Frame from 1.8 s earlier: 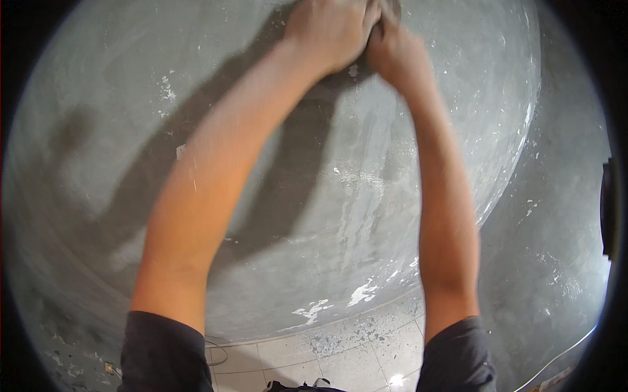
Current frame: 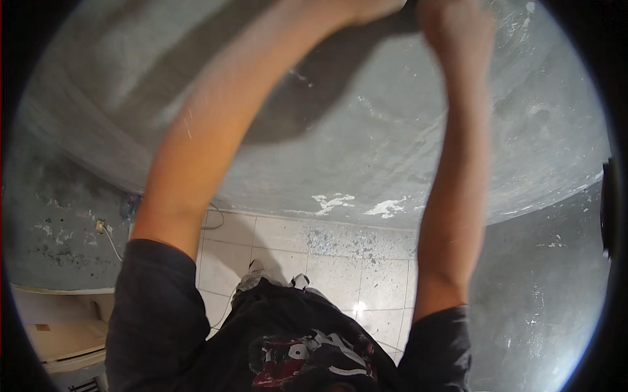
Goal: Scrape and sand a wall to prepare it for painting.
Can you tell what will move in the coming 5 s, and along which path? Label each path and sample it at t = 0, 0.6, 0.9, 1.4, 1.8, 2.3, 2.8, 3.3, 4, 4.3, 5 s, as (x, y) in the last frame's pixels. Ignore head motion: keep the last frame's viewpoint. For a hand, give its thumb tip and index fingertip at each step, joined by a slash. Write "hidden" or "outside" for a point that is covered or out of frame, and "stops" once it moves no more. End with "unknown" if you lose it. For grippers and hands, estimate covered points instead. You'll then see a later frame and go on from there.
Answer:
metal putty scraper: (412, 6) (440, 83) (363, 162) (418, 148) (367, 146) (334, 159) (421, 146) (414, 166) (349, 160) (379, 173) (377, 182)
folded sandpaper with blue print: hidden (432, 36) (369, 140) (431, 124) (307, 98) (274, 82) (270, 46) (257, 17) (250, 34) (254, 35) (246, 33)
left hand: (417, 7)/outside (417, 86)/(434, 66) (357, 163)/(375, 148) (404, 144)/(424, 136) (287, 129)/(303, 105) (278, 113)/(288, 82) (262, 80)/(277, 52) (243, 54)/(262, 24) (251, 66)/(257, 34) (252, 66)/(256, 32) (245, 64)/(252, 32)
right hand: (421, 6)/outside (414, 84)/(426, 76) (348, 154)/(368, 149) (386, 147)/(386, 143) (354, 153)/(382, 142) (322, 166)/(344, 155) (399, 150)/(420, 149) (400, 165)/(409, 165) (344, 166)/(361, 166) (369, 176)/(382, 177) (366, 181)/(372, 183)

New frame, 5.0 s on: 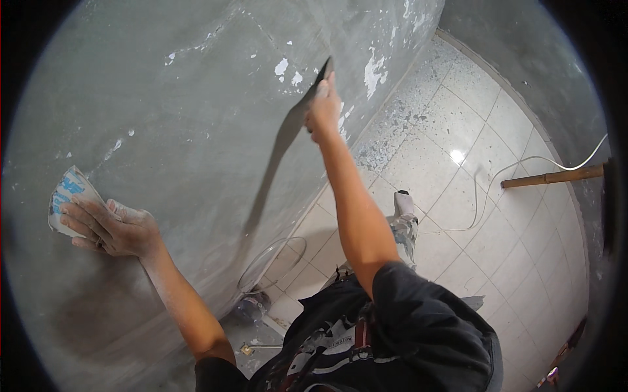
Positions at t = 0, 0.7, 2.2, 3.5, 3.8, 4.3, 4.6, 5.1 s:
metal putty scraper: (327, 74) (307, 92) (301, 115) (315, 126) (317, 125) (303, 123) (316, 117) (326, 110)
folded sandpaper with blue print: (75, 201) (71, 206) (68, 217) (62, 219) (62, 218) (60, 220) (61, 214) (57, 213)
left hand: (108, 203)/(74, 194) (107, 207)/(74, 199) (98, 213)/(64, 207) (96, 216)/(62, 209) (93, 216)/(64, 210) (93, 220)/(61, 212) (95, 212)/(64, 207) (91, 212)/(60, 204)
right hand: (319, 87)/(326, 80) (309, 100)/(310, 95) (302, 124)/(301, 121) (321, 127)/(309, 137) (319, 128)/(307, 134) (308, 127)/(296, 130) (321, 122)/(309, 132) (329, 117)/(327, 115)

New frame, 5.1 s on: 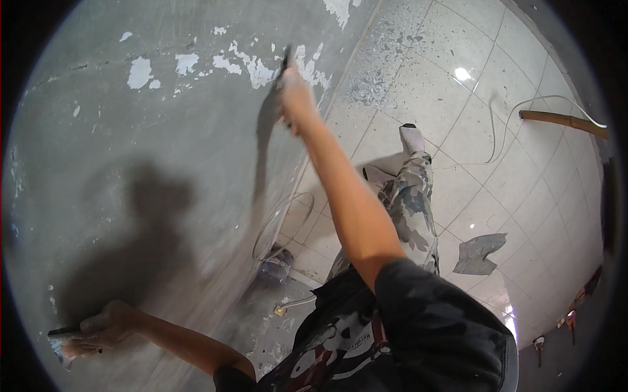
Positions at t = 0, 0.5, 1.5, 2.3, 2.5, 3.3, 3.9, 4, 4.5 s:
metal putty scraper: (287, 62) (278, 66) (276, 49) (270, 35) (225, 80) (212, 76) (241, 82) (235, 53) (249, 77)
right hand: (292, 71)/(292, 66) (285, 76)/(280, 69) (282, 57)/(271, 61) (271, 45)/(271, 40) (235, 89)/(238, 59) (223, 89)/(232, 54) (248, 96)/(258, 52) (245, 81)/(258, 30) (257, 92)/(256, 43)

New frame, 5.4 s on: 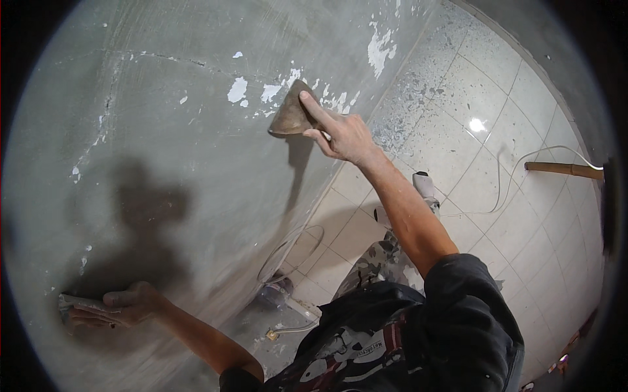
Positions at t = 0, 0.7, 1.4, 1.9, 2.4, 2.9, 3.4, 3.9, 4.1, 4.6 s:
metal putty scraper: (296, 114) (254, 98) (277, 96) (275, 126) (281, 57) (293, 56) (271, 78) (293, 34) (217, 80) (187, 64)
folded sandpaper with blue print: (78, 308) (78, 312) (82, 299) (81, 302) (79, 298) (79, 290) (80, 287) (84, 284) (85, 286) (94, 255)
left hand: (107, 306)/(70, 301) (104, 304)/(69, 299) (112, 297)/(80, 293) (113, 302)/(80, 293) (113, 303)/(80, 289) (112, 300)/(80, 284) (112, 295)/(80, 277) (115, 297)/(82, 277) (117, 295)/(85, 274) (122, 265)/(91, 250)
right hand: (301, 132)/(300, 92) (274, 124)/(271, 75) (279, 117)/(279, 65) (277, 140)/(286, 103) (277, 95)/(291, 76) (284, 82)/(292, 67) (275, 93)/(286, 69) (290, 57)/(299, 46) (230, 91)/(248, 46) (204, 78)/(182, 22)

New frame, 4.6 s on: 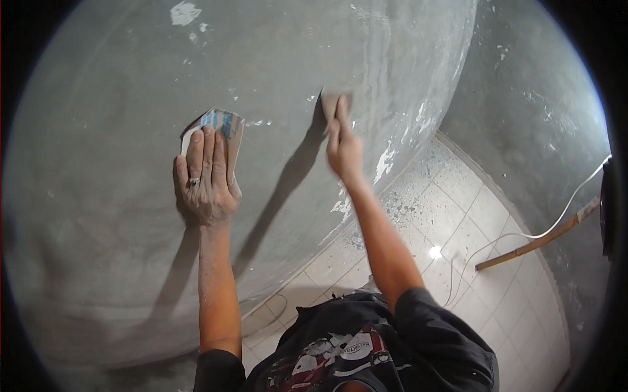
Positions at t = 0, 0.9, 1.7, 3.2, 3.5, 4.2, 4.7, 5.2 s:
metal putty scraper: (335, 109) (259, 124) (136, 124) (128, 120) (113, 98) (119, 104) (88, 111) (90, 76)
folded sandpaper with blue print: (213, 136) (79, 120) (88, 150) (102, 170) (81, 158) (37, 176) (45, 170) (34, 131)
left hand: (225, 160)/(215, 131) (90, 114)/(66, 102) (106, 181)/(83, 157) (116, 188)/(92, 163) (100, 190)/(79, 164) (57, 183)/(33, 176) (63, 183)/(37, 169) (53, 157)/(31, 134)
right hand: (335, 119)/(346, 94) (273, 144)/(246, 120) (163, 150)/(131, 124) (133, 140)/(111, 105) (129, 126)/(106, 96) (134, 126)/(105, 111) (108, 131)/(75, 115) (104, 109)/(91, 70)

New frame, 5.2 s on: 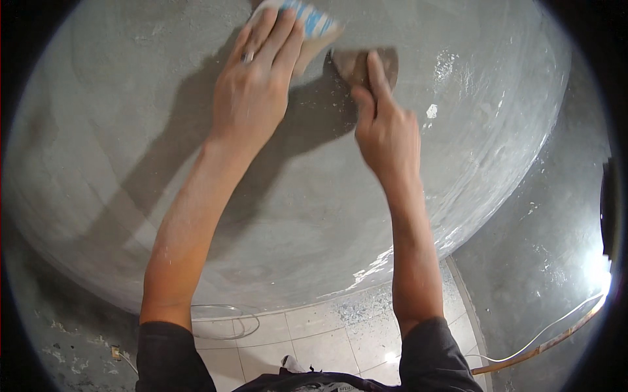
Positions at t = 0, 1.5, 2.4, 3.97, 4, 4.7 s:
metal putty scraper: (368, 72) (365, 127) (333, 176) (285, 162) (284, 174) (257, 163)
folded sandpaper with blue print: (297, 31) (300, 88) (283, 157) (221, 122) (220, 140) (191, 130)
left hand: (278, 68)/(297, 31) (299, 118)/(312, 83) (281, 171)/(287, 141) (224, 130)/(229, 99) (223, 148)/(227, 119) (191, 144)/(191, 115)
right hand: (358, 102)/(369, 68) (352, 145)/(364, 112) (321, 188)/(334, 155) (276, 165)/(285, 125) (274, 176)/(283, 138) (251, 171)/(256, 131)

